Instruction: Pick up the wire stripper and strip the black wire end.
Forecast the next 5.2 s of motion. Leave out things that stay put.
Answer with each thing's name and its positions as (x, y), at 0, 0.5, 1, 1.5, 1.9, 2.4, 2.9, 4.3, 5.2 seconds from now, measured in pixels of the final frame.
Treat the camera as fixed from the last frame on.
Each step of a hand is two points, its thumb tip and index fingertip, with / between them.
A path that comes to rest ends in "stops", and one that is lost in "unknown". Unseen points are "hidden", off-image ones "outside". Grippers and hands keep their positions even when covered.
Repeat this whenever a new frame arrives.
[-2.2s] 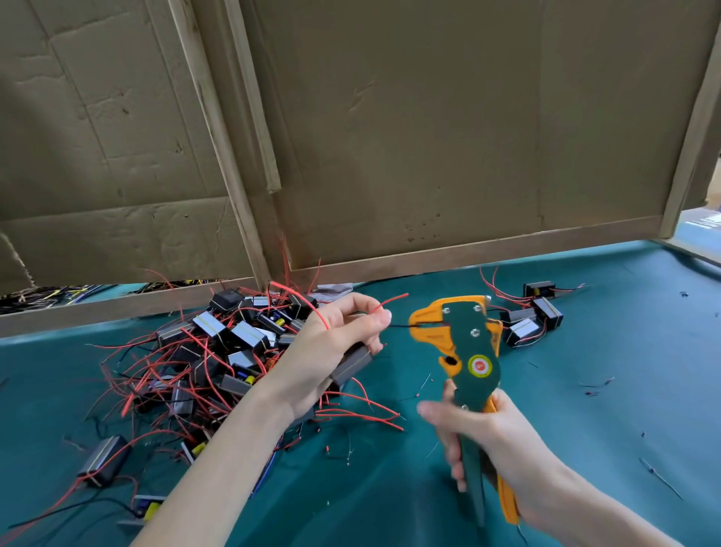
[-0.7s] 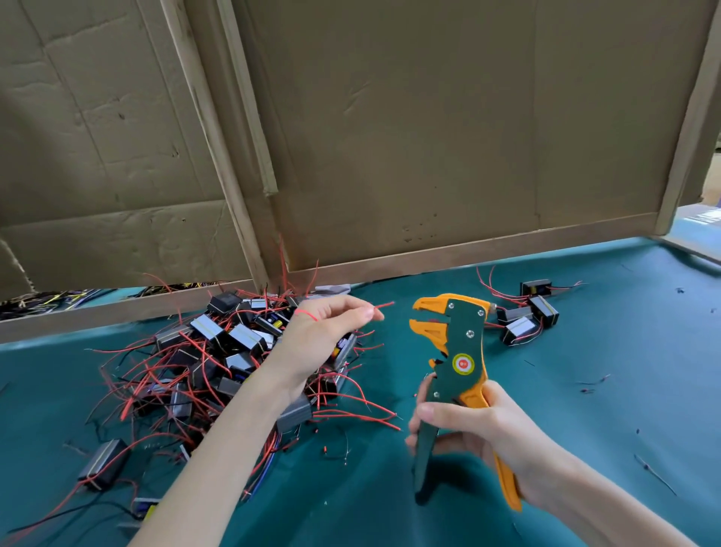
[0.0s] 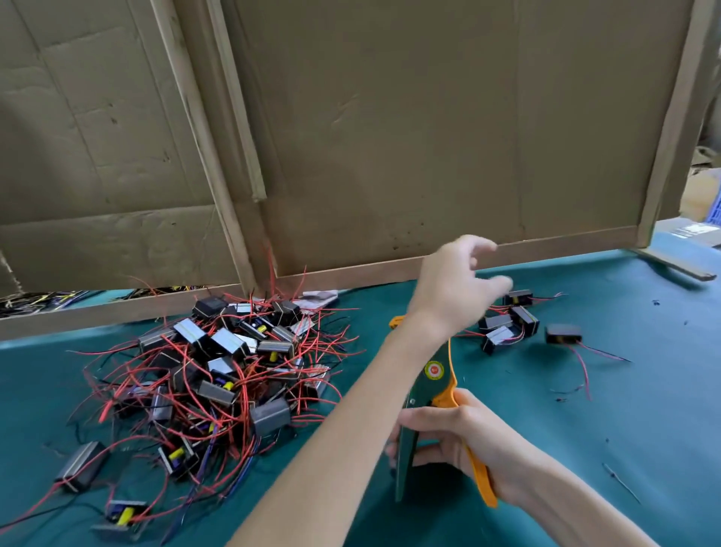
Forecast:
green and orange wire stripper: (434, 372) (419, 383) (414, 386) (423, 377) (425, 374) (423, 376) (422, 378) (421, 389) (423, 381)
small black module with wires: hidden hidden hidden (278, 342) (246, 279) (311, 332) (316, 376) (321, 380) (323, 377)
left hand: (506, 282)/(493, 248) (384, 367)/(389, 339) (388, 374)/(382, 345) (282, 333)/(281, 344) (261, 279)/(255, 265) (342, 323)/(341, 329) (348, 322)/(359, 331) (362, 344)/(362, 357) (353, 339)/(371, 341)
right hand: (398, 427)/(388, 418) (386, 441)/(385, 432) (385, 459)/(382, 443) (393, 438)/(389, 426) (393, 435)/(390, 421) (392, 442)/(386, 424) (384, 439)/(381, 425) (385, 448)/(388, 437) (378, 444)/(384, 431)

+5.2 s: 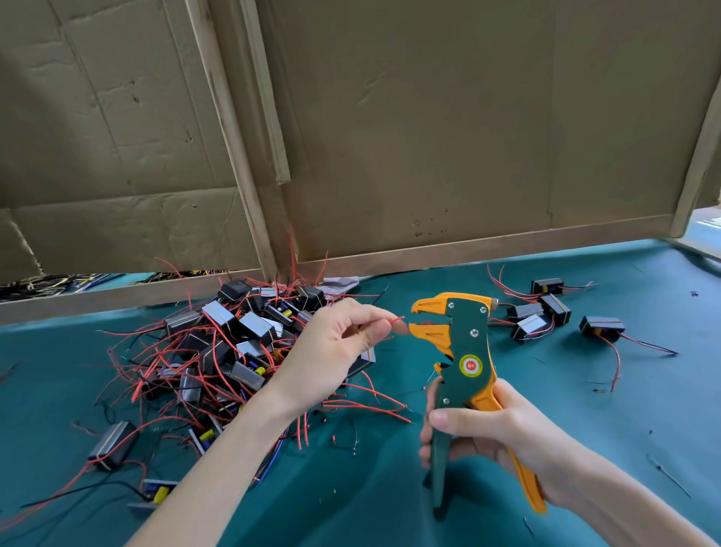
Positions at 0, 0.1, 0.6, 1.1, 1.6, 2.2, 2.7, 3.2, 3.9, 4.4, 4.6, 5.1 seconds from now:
small black module with wires: (362, 360) (359, 362) (350, 369) (354, 369) (483, 267) (565, 325) stops
small black module with wires: (313, 349) (313, 349) (313, 349) (313, 349) (313, 349) (316, 339) (319, 332) (332, 264) (346, 308) (346, 324) (346, 331) (346, 350)
left hand: (392, 322)/(411, 324) (394, 327)/(407, 321) (398, 334)/(399, 337) (391, 340)/(392, 342) (459, 205)/(459, 207) (384, 295)/(413, 287) (318, 341)/(318, 327) (359, 284)/(353, 269) (382, 312)/(382, 314) (398, 321)/(402, 326) (407, 321)/(408, 322) (394, 328)/(398, 334)
right hand: (424, 429)/(425, 416) (424, 425)/(425, 414) (427, 433)/(430, 423) (420, 448)/(420, 432) (433, 425)/(422, 416) (441, 407)/(429, 391) (445, 410)/(426, 398) (443, 416)/(426, 405) (441, 423)/(421, 401) (427, 429)/(416, 413) (426, 429)/(417, 412) (429, 431)/(422, 416)

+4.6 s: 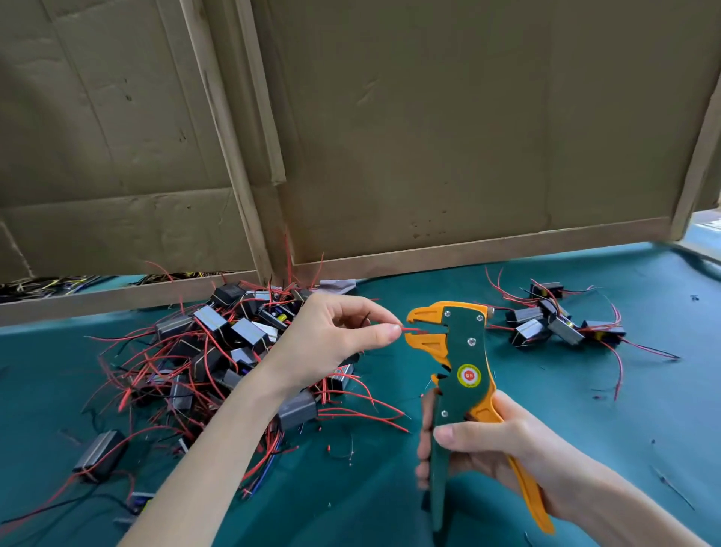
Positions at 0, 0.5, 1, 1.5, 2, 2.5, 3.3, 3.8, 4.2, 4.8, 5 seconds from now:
green and orange wire stripper: (465, 377) (465, 381) (467, 387) (486, 360) (476, 364) (476, 365) (472, 379) (473, 382) (467, 394) (460, 377) (485, 408)
small black module with wires: (341, 340) (340, 360) (335, 367) (350, 357) (374, 395) (358, 359) (354, 374) (352, 378) (342, 383) (523, 269) (580, 311)
left hand: (405, 328)/(405, 330) (391, 336)/(395, 342) (398, 342)/(397, 344) (364, 293)/(374, 327) (405, 372)/(395, 369) (387, 326)/(402, 317) (400, 329)/(409, 333) (406, 336)/(411, 343) (392, 348)/(398, 354) (487, 236)/(490, 233) (572, 284)/(537, 261)
right hand: (424, 443)/(415, 423) (427, 445)/(420, 428) (427, 458)/(437, 444) (436, 413)/(431, 402) (431, 420)/(423, 410) (436, 417)/(423, 403) (435, 448)/(425, 424) (426, 443)/(428, 426) (412, 448)/(441, 455) (439, 392)/(424, 400) (445, 402)/(422, 394)

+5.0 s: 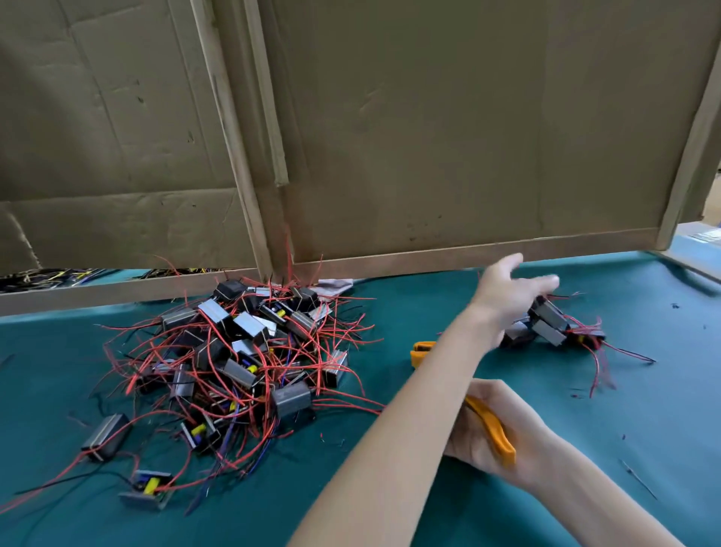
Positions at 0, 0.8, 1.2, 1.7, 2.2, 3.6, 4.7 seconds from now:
green and orange wire stripper: (467, 400) (443, 366) (442, 367) (443, 366) (449, 361) (454, 355) (460, 362)
small black module with wires: (215, 314) (222, 332) (225, 341) (290, 251) (322, 301) (346, 352) (350, 360)
left hand: (553, 288)/(524, 266) (240, 316)/(246, 296) (247, 358)/(239, 336) (296, 228)/(305, 245) (328, 291)/(334, 291) (377, 295)/(382, 294) (397, 313)/(400, 320)
right hand: (431, 394)/(410, 388) (431, 381)/(401, 386) (429, 384)/(401, 388) (429, 384)/(401, 388) (435, 380)/(405, 379) (436, 377)/(403, 372) (424, 415)/(411, 392)

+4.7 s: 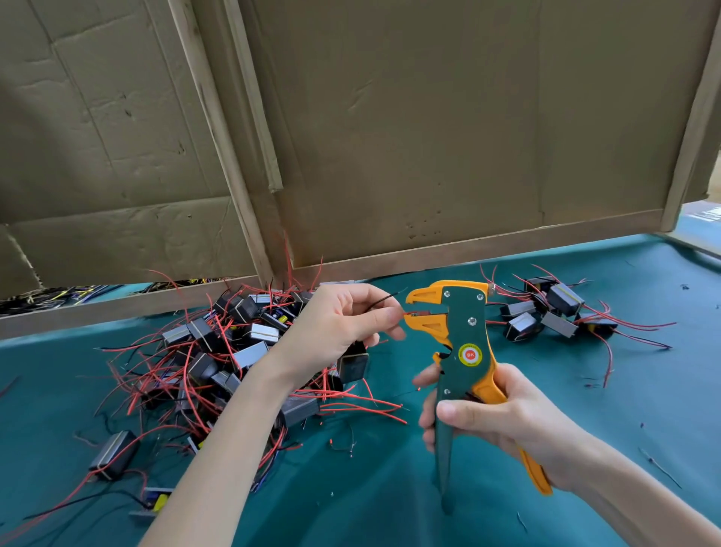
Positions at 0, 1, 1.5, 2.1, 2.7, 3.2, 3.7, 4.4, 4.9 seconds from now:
green and orange wire stripper: (466, 358) (498, 338) (484, 351) (477, 361) (479, 361) (458, 363) stops
small black module with wires: (353, 362) (373, 377) (363, 360) (354, 360) (343, 365) (416, 298) (543, 289) hidden hidden
small black module with wires: (265, 334) (265, 334) (265, 334) (265, 334) (265, 334) (265, 334) (265, 334) (267, 335) (264, 290)
left hand: (399, 311)/(402, 318) (383, 306)/(408, 327) (406, 304)/(403, 304) (411, 312)/(411, 313) (403, 327)/(406, 326) (411, 225)/(417, 227) (425, 305)/(451, 278) (264, 326)/(267, 304) (277, 278)/(260, 264)
right hand: (433, 415)/(419, 391) (446, 381)/(450, 373) (438, 404)/(437, 390) (436, 424)/(432, 404) (419, 417)/(464, 423) (439, 400)/(433, 396) (446, 386)/(422, 391) stops

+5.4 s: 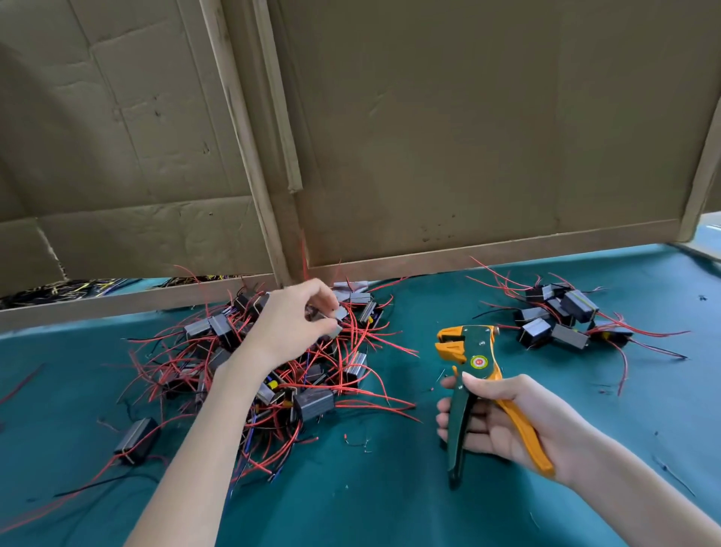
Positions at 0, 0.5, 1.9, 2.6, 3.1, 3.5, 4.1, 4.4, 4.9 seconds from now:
green and orange wire stripper: (475, 364) (475, 363) (488, 363) (486, 366) (485, 372) (496, 366) (485, 363) (487, 365) (485, 372)
small black module with wires: (329, 315) (335, 318) (384, 344) (379, 349) (374, 353) (388, 355) (370, 337) (370, 341) (370, 349)
left hand: (339, 318)/(335, 311) (330, 305)/(335, 308) (418, 310)/(423, 315) (419, 315)/(416, 325) (416, 321)/(414, 330) (416, 316)/(413, 326) (399, 304)/(421, 299) (410, 309)/(419, 311) (416, 325)/(417, 328)
right hand: (460, 387)/(439, 387) (458, 387)/(436, 386) (450, 418)/(441, 400) (450, 420)/(444, 407) (442, 421)/(447, 413) (436, 402)/(464, 420) (439, 409)/(435, 397) (443, 415)/(437, 402) (442, 421)/(437, 411)

